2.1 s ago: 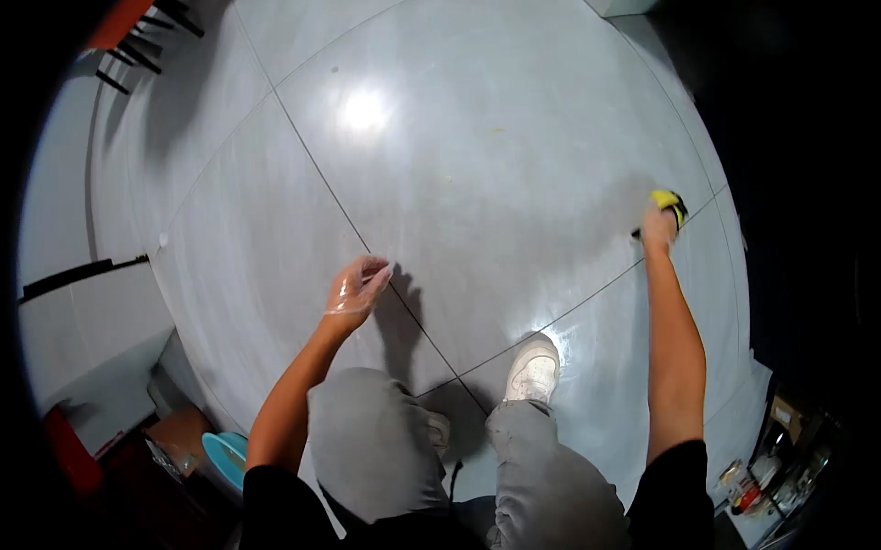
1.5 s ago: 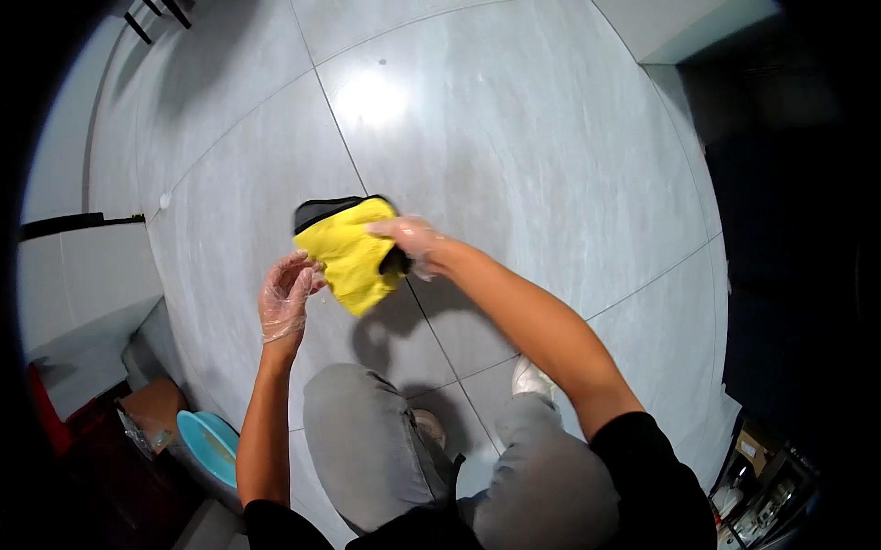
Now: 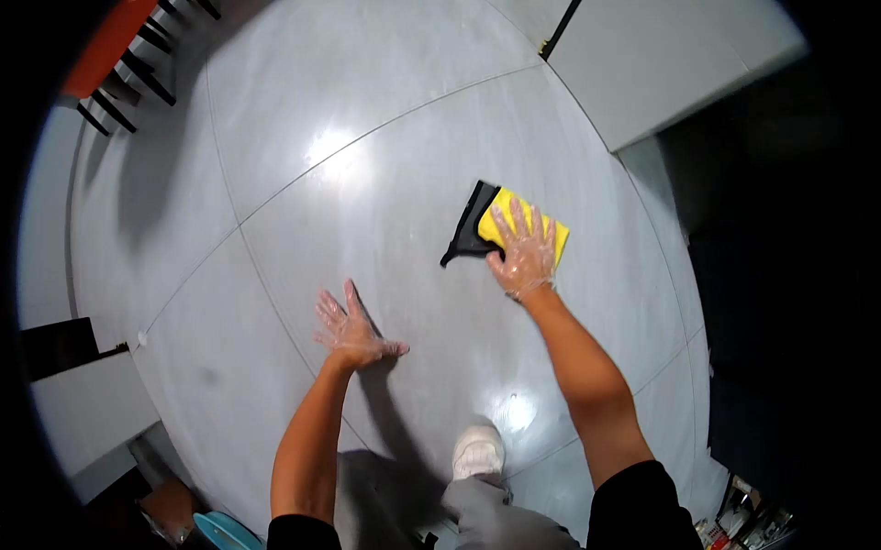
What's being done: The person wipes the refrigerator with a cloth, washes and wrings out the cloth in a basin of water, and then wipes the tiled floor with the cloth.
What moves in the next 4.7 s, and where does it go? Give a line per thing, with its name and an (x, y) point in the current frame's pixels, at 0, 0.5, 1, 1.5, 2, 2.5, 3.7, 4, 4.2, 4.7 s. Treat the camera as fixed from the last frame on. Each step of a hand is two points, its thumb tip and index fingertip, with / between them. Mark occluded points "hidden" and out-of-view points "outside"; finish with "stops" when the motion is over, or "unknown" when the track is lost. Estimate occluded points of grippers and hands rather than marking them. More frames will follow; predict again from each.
yellow and dark gray cloth: (507, 227) (543, 101) (257, 289) (559, 127) (290, 243) (672, 242) (461, 171) (285, 381) (487, 260) (457, 292)
left hand: (405, 351)/(343, 283) (403, 348)/(345, 287) (400, 340)/(348, 283) (398, 346)/(345, 282) (392, 347)/(354, 282) (401, 347)/(345, 275) (334, 432)/(269, 389) (333, 440)/(287, 390) (334, 431)/(270, 387) (333, 429)/(269, 385)
right hand: (492, 254)/(496, 208) (520, 102)/(536, 78) (264, 306)/(248, 283) (534, 131)/(551, 124) (302, 248)/(294, 229) (653, 236)/(667, 250) (439, 195)/(459, 203) (305, 379)/(284, 362) (497, 298)/(503, 286) (451, 331)/(464, 322)

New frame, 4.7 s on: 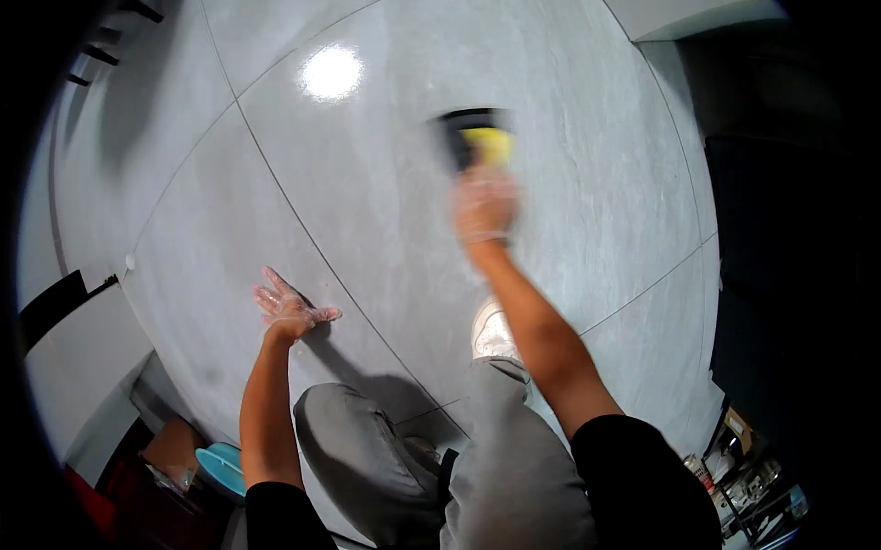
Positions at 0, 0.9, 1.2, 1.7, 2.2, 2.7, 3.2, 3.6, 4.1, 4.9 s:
yellow and dark gray cloth: (479, 144) (646, 281) (635, 288) (635, 288) (635, 288) (634, 287) (633, 289) (635, 289) (634, 292) (685, 309)
left hand: (337, 314)/(265, 270) (246, 297)/(241, 261) (175, 549)/outside outside (160, 417)/(125, 349) outside outside (277, 360)/(240, 304) (378, 370)/(322, 298) (375, 363)/(327, 288)
right hand: (473, 186)/(486, 177) (626, 288)/(646, 287) (618, 292)/(642, 286) (617, 293)/(642, 286) (618, 293)/(641, 286) (619, 292)/(644, 286) (617, 294)/(640, 288) (618, 292)/(642, 287) (608, 296)/(632, 275) (666, 310)/(677, 307)

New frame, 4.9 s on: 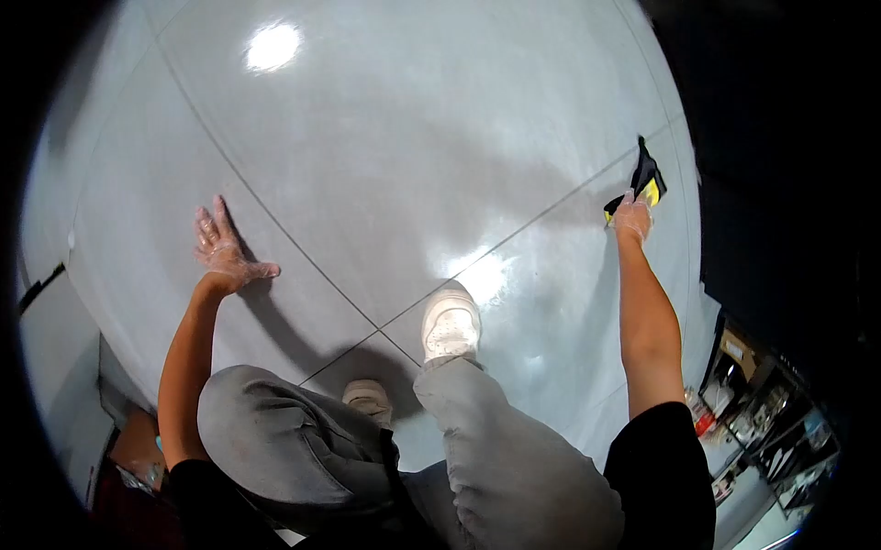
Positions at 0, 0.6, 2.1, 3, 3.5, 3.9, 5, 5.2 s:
yellow and dark gray cloth: (644, 187) (334, 294) (636, 29) (550, 228) (590, 399) (640, 200) (675, 304) (656, 212)
left hand: (274, 273)/(218, 196) (466, 164)/(471, 110) (500, 226)/(498, 119) (477, 214)/(504, 121) (478, 205)/(519, 149) (549, 314)/(550, 270) (574, 340)/(581, 273) (558, 326)/(573, 269)
right hand: (621, 189)/(635, 188) (362, 312)/(335, 295) (625, 52)/(626, 53) (550, 270)/(549, 256) (582, 392)/(591, 398) (620, 221)/(626, 211) (660, 303)/(658, 306) (640, 226)/(645, 221)

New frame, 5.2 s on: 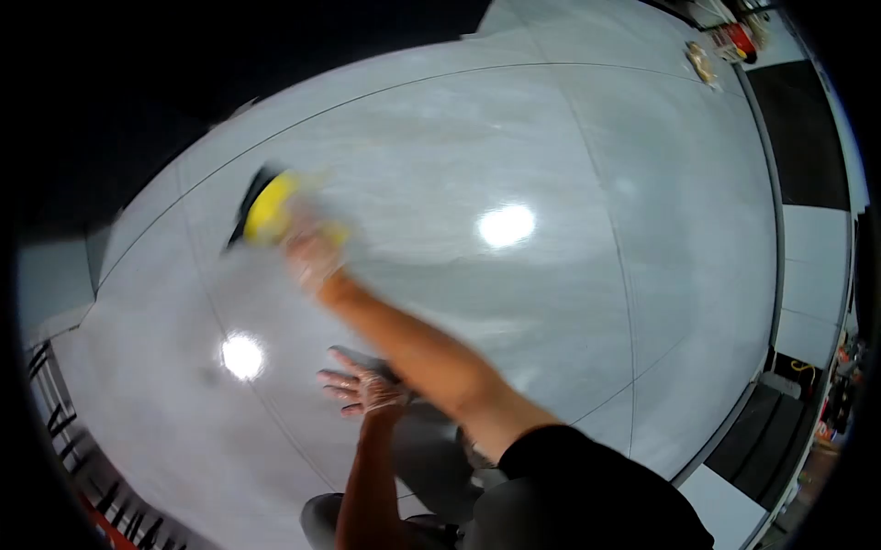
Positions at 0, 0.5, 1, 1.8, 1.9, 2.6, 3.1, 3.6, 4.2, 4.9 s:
yellow and dark gray cloth: (275, 210) (587, 191) (456, 258) (391, 290) (358, 264) (380, 360) (318, 453) (414, 412) (595, 382) (636, 378)
left hand: (409, 371)/(328, 357) (416, 370)/(328, 351) (333, 470)/(279, 429) (340, 513)/(288, 474) stops
right hand: (293, 240)/(292, 224) (591, 231)/(596, 219) (437, 302)/(453, 283) (402, 308)/(381, 266) (357, 294)/(357, 252) (385, 389)/(396, 373) (338, 463)/(333, 452) (439, 428)/(429, 415) (578, 395)/(589, 384) (623, 375)/(636, 364)

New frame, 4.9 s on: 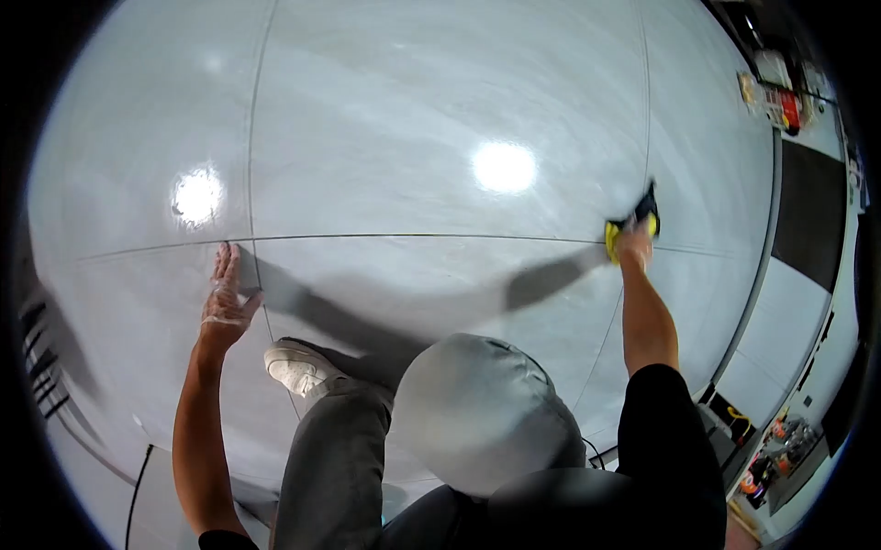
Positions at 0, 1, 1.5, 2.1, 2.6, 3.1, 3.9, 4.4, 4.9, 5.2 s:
yellow and dark gray cloth: (636, 225) (345, 66) (309, 99) (225, 142) (219, 144) (147, 98) (172, 416) (153, 397) (171, 389) (143, 358)
left hand: (253, 297)/(233, 246) (236, 316)/(208, 292) (236, 353)/(206, 374) (221, 372)/(199, 403) (222, 390)/(203, 414) (232, 406)/(215, 425) (229, 411)/(217, 422) (226, 412)/(215, 422) stops
right hand: (625, 211)/(637, 214) (344, 85)/(338, 57) (291, 121)/(298, 87) (214, 169)/(206, 137) (201, 170)/(198, 132) (134, 122)/(136, 96) (167, 414)/(164, 420) (157, 402)/(153, 397) (163, 401)/(161, 391) (122, 345)/(117, 327)

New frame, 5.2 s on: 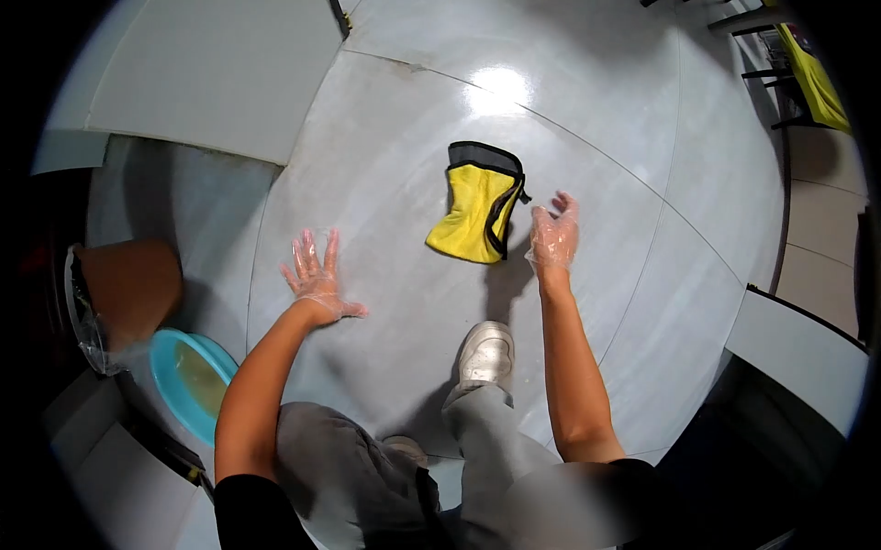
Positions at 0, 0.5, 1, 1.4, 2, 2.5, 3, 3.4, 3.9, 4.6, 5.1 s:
yellow and dark gray cloth: (478, 202) (504, 176) (617, 156) (282, 182) (635, 200) (314, 205) (302, 351) (389, 186) (258, 363) (518, 191) (317, 350)
left hand: (362, 317)/(331, 231) (356, 323)/(329, 237) (355, 322)/(326, 242) (351, 320)/(323, 250) (306, 325)/(288, 280) (279, 380)/(256, 358) (265, 379)/(236, 360) (287, 420)/(249, 410) (308, 442)/(259, 435) (314, 439)/(267, 417) (324, 408)/(263, 381)
right hand: (523, 204)/(540, 192) (477, 232)/(480, 185) (590, 174)/(614, 163) (293, 213)/(288, 182) (620, 209)/(635, 207) (329, 236)/(324, 202) (331, 351)/(300, 349) (397, 201)/(377, 166) (266, 389)/(255, 367) (495, 206)/(514, 195) (338, 367)/(326, 355)

